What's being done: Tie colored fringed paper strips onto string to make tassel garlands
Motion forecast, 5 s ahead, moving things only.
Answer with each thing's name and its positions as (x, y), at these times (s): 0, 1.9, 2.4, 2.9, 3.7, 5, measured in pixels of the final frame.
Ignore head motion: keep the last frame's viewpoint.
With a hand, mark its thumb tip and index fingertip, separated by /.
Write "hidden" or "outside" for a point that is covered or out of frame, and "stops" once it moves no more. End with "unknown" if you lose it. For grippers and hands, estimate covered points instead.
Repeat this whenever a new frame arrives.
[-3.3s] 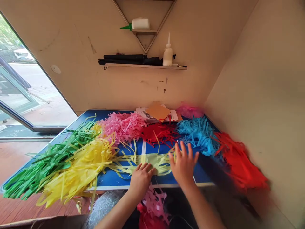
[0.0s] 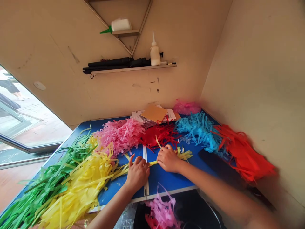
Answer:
yellow fringed paper strip: (153, 163) (128, 169) (153, 168) (153, 166) outside outside
white string: (212, 210) (212, 210) (212, 210) (212, 210) (212, 210) (196, 178)
left hand: (148, 166)/(150, 166) (151, 169)/(149, 170) (145, 170)/(147, 172) (148, 168)/(152, 169) outside (147, 214)/(147, 214)
right hand: (156, 163)/(157, 161) (155, 163)/(155, 169) (159, 164)/(160, 166) (157, 163)/(157, 164) outside (177, 150)/(174, 150)

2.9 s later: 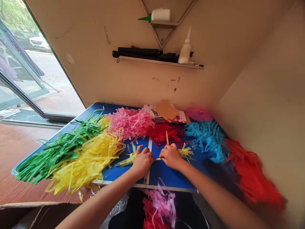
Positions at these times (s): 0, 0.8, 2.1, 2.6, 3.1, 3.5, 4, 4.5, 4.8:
yellow fringed paper strip: (157, 159) (162, 218) (144, 227) (153, 219) (154, 214) (154, 214) (152, 228) (150, 223) (152, 215)
white string: (217, 200) (217, 200) (199, 181) stops
left hand: (152, 159)/(155, 162) (154, 221)/(167, 218) (152, 197)/(149, 198) (159, 200)/(159, 202) (159, 205)/(162, 207) (161, 208)/(163, 211) (161, 210)/(161, 210) stops
right hand: (161, 157)/(161, 158) (164, 213)/(159, 223) (184, 150)/(181, 150) (162, 199)/(161, 196) (165, 203)/(163, 204) (165, 207)/(164, 205) (163, 207)/(164, 204) (166, 205)/(164, 209) (164, 206)/(162, 209)

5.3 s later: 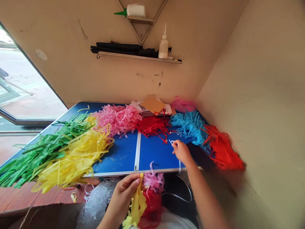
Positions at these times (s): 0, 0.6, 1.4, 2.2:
white string: (180, 165) (183, 190) (183, 192) (184, 193)
right hand: (172, 146)/(170, 148) (147, 178)/(148, 181) (145, 184)/(146, 186) (144, 181)/(145, 183)

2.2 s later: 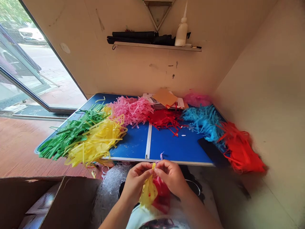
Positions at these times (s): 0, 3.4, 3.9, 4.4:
yellow fringed paper strip: (149, 190) (150, 182) stops
green fringed paper strip: hidden hidden (64, 114) (69, 69)
white string: (195, 184) hidden (202, 151) (205, 146)
left hand: (155, 170)/(152, 167) (85, 123)/(85, 124) (55, 99)/(57, 98) (58, 72)/(67, 70)

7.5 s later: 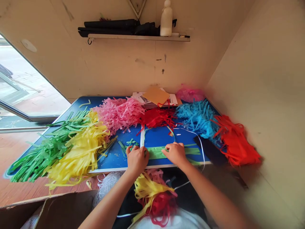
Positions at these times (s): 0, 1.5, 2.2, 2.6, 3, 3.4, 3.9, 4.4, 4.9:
green fringed paper strip: (156, 153) (154, 148) (154, 146) (154, 148) (154, 146) (155, 144) (155, 145) (152, 144) (156, 147)
left hand: (147, 150)/(147, 153) (147, 145)/(144, 151) (149, 150)/(150, 150) (146, 147)/(148, 150) (144, 145)/(145, 148) (146, 145)/(150, 146) (150, 146)/(151, 147) (150, 143)/(150, 147) (146, 147)/(146, 149)
right hand: (163, 150)/(167, 153) (161, 143)/(164, 145) (159, 146)/(160, 147) (160, 147)/(161, 148) (165, 144)/(166, 146) (162, 142)/(162, 143) (159, 143)/(160, 146) (155, 145)/(155, 144) (166, 144)/(167, 147)

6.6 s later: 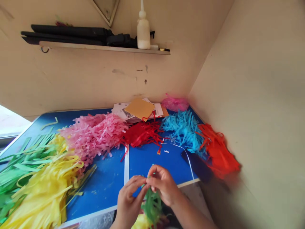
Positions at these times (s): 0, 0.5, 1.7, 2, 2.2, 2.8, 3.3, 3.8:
green fringed paper strip: (152, 202) (138, 211) (138, 197) (137, 198) (138, 195) (138, 197) (136, 201) (136, 198)
white string: (188, 158) (193, 185) (186, 162) stops
left hand: (147, 185)/(148, 182) (138, 180)/(137, 181) (144, 188)/(144, 189) (144, 188)/(146, 189) (145, 190)/(146, 186) (142, 192)/(144, 191) (144, 194)/(145, 194) (145, 194)/(148, 195)
right hand: (147, 176)/(149, 175) (167, 142)/(164, 143) (150, 184)/(147, 184) (150, 187)/(146, 187) (151, 185)/(148, 183) (151, 191)/(148, 185) (152, 188)/(150, 184) (153, 189)/(150, 184)

